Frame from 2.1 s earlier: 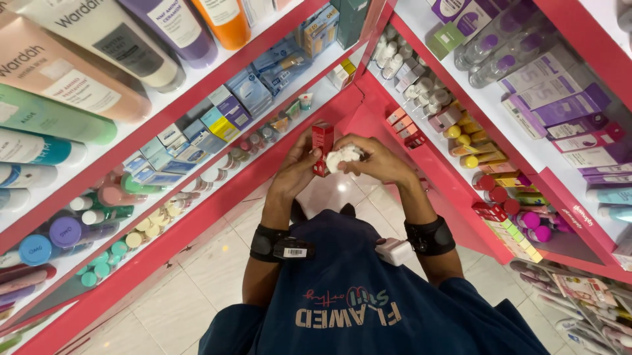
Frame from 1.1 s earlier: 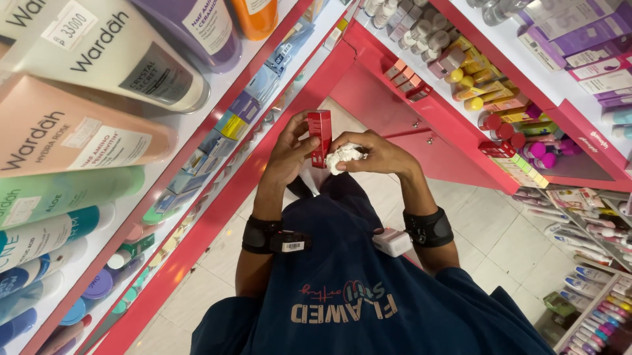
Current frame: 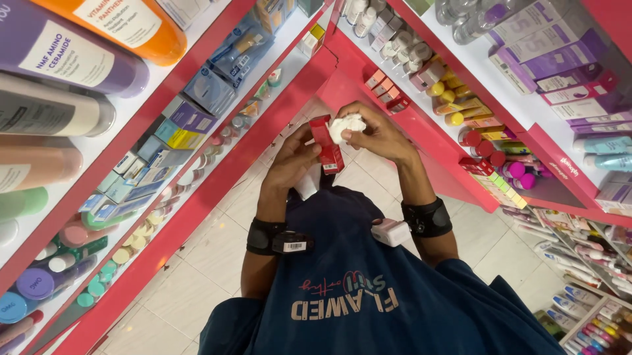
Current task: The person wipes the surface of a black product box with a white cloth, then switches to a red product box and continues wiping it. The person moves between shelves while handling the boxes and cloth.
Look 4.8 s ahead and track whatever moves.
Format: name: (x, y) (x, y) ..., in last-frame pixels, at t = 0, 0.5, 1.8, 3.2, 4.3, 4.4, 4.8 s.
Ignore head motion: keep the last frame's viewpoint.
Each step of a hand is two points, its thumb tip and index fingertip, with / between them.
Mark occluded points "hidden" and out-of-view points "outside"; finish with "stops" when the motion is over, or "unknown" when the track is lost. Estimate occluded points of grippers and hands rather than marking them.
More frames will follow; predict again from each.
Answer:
red product box: (327, 144) (353, 130) (350, 139) (300, 158) (288, 154) (293, 157) (286, 157)
crumpled white cloth: (347, 126) (375, 100) (371, 130) (325, 166) (313, 165) (314, 153) (311, 169)
left hand: (318, 146)/(323, 121) (347, 132)/(346, 104) (344, 142)/(339, 120) (287, 156)/(292, 135) (282, 157)/(282, 134) (286, 159)/(288, 138) (277, 160)/(276, 137)
right hand: (343, 135)/(339, 120) (371, 108)/(367, 91) (367, 142)/(361, 128) (324, 178)/(314, 164) (314, 178)/(304, 163) (311, 165)/(304, 148) (309, 185)/(301, 170)

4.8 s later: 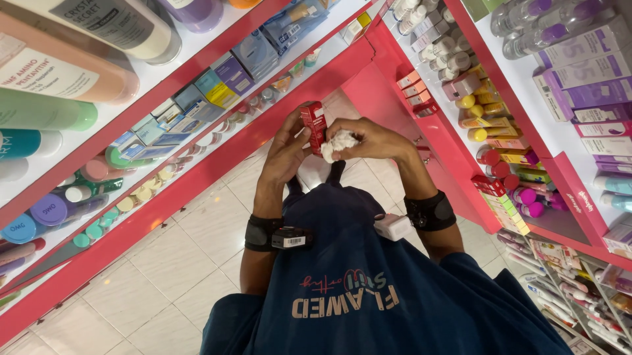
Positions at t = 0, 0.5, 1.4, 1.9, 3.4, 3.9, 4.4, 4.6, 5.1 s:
red product box: (315, 127) (326, 144) (328, 144) (327, 146) (319, 134) (323, 145) (321, 144) (319, 144) (308, 144)
crumpled white cloth: (339, 144) (353, 120) (350, 119) (351, 122) (342, 126) (342, 118) (341, 127) (340, 131) (327, 138)
left hand: (306, 128)/(309, 106) (323, 145)/(331, 125) (323, 143)/(332, 131) (320, 148)/(330, 134) (316, 129)/(326, 113) (319, 136)/(328, 128) (315, 135)/(324, 124) (314, 134)/(324, 122) (302, 137)/(311, 127)
right hand: (334, 159)/(328, 143) (344, 127)/(341, 114) (341, 129)/(341, 109) (343, 130)/(342, 113) (337, 138)/(340, 116) (334, 130)/(329, 107) (333, 136)/(323, 109) (334, 139)/(324, 127) (321, 151)/(320, 135)

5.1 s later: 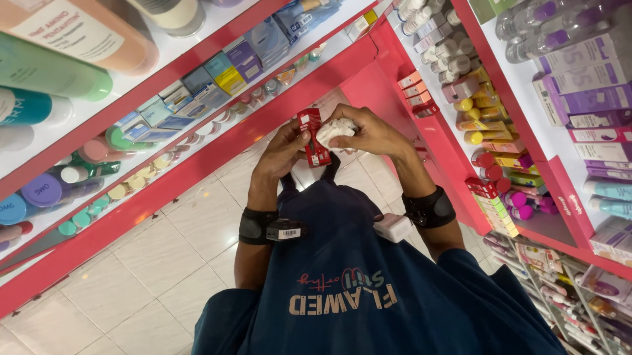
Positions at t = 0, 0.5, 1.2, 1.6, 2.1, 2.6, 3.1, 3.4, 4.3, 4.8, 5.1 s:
red product box: (314, 138) (280, 142) (241, 152) (267, 146) (292, 155) (298, 189) (332, 124) (389, 101) (443, 118) (419, 125) (422, 142)
crumpled white cloth: (336, 132) (293, 131) (238, 138) (261, 121) (283, 129) (280, 173) (339, 97) (415, 73) (477, 118) (451, 131) (471, 128)
left hand: (309, 131)/(317, 121) (272, 137)/(279, 122) (230, 149)/(241, 135) (259, 145)/(261, 128) (284, 155)/(285, 140) (288, 193)/(286, 177) (324, 121)/(322, 106) (387, 95)/(390, 81) (449, 109)/(451, 113) (423, 117)/(428, 118) (426, 136)/(430, 134)
right hand: (329, 145)/(329, 129) (289, 146)/(280, 128) (238, 153)/(224, 134) (260, 137)/(246, 120) (282, 141)/(270, 127) (289, 184)/(274, 176) (338, 110)/(330, 96) (408, 84)/(406, 68) (467, 123)/(470, 108) (440, 137)/(446, 123) (461, 129)/(469, 125)

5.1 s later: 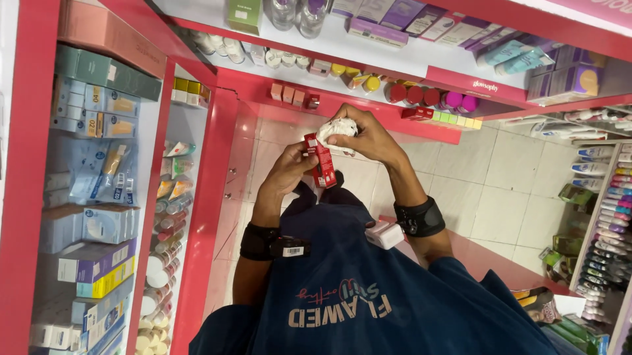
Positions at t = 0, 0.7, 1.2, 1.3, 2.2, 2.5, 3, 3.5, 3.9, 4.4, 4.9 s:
red product box: (321, 161) (357, 162) (413, 202) (419, 207) (401, 201) (379, 201) (363, 193) (372, 184) (395, 188) (405, 199) (401, 199)
crumpled white cloth: (337, 132) (386, 183) (440, 222) (447, 228) (435, 221) (425, 210) (413, 196) (414, 194) (442, 199) (463, 213) (453, 215)
left hand: (317, 157)/(323, 146) (357, 160)/(361, 145) (417, 197)/(423, 191) (425, 203)/(428, 193) (405, 193)/(409, 195) (384, 193)/(387, 197) (367, 187)/(376, 188) (375, 181)/(386, 176) (398, 185)/(406, 180) (408, 196)/(416, 189) (404, 196)/(411, 191)
right hand: (329, 141)/(335, 129) (378, 195)/(382, 181) (430, 230)/(434, 216) (438, 233)/(442, 221) (425, 222)/(431, 211) (415, 210)/(421, 202) (399, 197)/(410, 186) (397, 199)/(415, 177) (426, 205)/(436, 183) (446, 217)/(465, 190) (443, 215)/(448, 197)

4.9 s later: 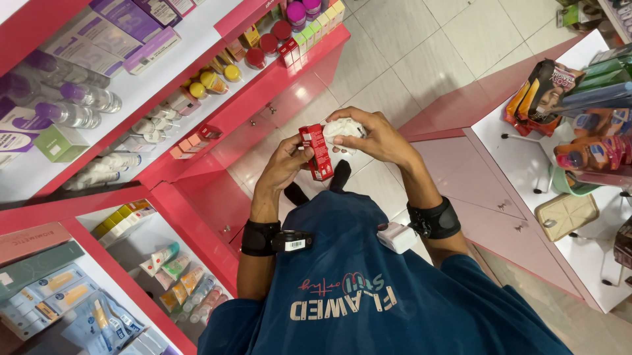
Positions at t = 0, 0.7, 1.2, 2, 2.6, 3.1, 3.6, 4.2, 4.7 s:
red product box: (317, 152) (318, 149) (325, 144) (284, 144) (243, 162) (270, 157) (274, 214) (279, 330) outside
crumpled white cloth: (344, 132) (339, 138) (345, 128) (302, 152) (245, 145) (267, 135) (264, 197) (278, 324) outside
left hand: (312, 149)/(322, 137) (311, 145)/(323, 126) (314, 137)/(328, 122) (270, 139)/(284, 124) (228, 165)/(231, 142) (258, 162)/(255, 142) (263, 226)/(255, 206) (275, 347)/(260, 331) outside
right hand: (334, 141)/(329, 123) (331, 141)/(333, 128) (339, 133)/(340, 121) (297, 163)/(295, 149) (244, 157)/(235, 144) (268, 145)/(259, 139) (271, 206)/(257, 204) (289, 324)/(276, 331) outside

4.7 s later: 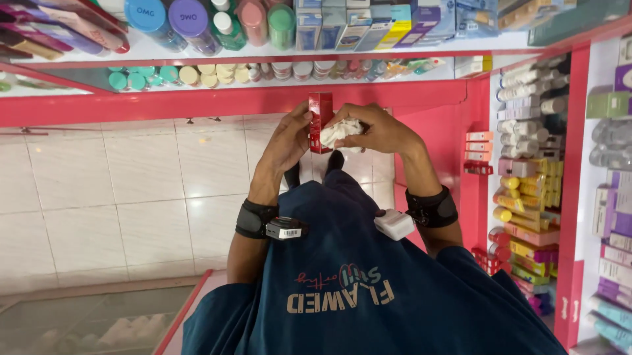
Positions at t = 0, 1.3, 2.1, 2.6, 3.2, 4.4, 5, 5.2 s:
red product box: (320, 122) (396, 116) (363, 123) (320, 144) (343, 167) (429, 221) (456, 178) (453, 152)
crumpled white cloth: (341, 133) (428, 104) (398, 113) (363, 138) (384, 165) (466, 259) (469, 194) (473, 169)
left hand: (307, 113)/(320, 99) (389, 100)/(396, 92) (358, 110)/(371, 100) (321, 134)/(338, 137) (346, 160)/(357, 166) (439, 219)/(448, 215) (463, 171)/(476, 157) (460, 149)/(477, 130)
right hand: (336, 145)/(332, 127) (420, 117)/(418, 97) (388, 121)/(387, 103) (357, 142)/(357, 126) (375, 170)/(377, 155) (456, 261)/(463, 247) (456, 198)/(467, 186) (465, 170)/(474, 157)

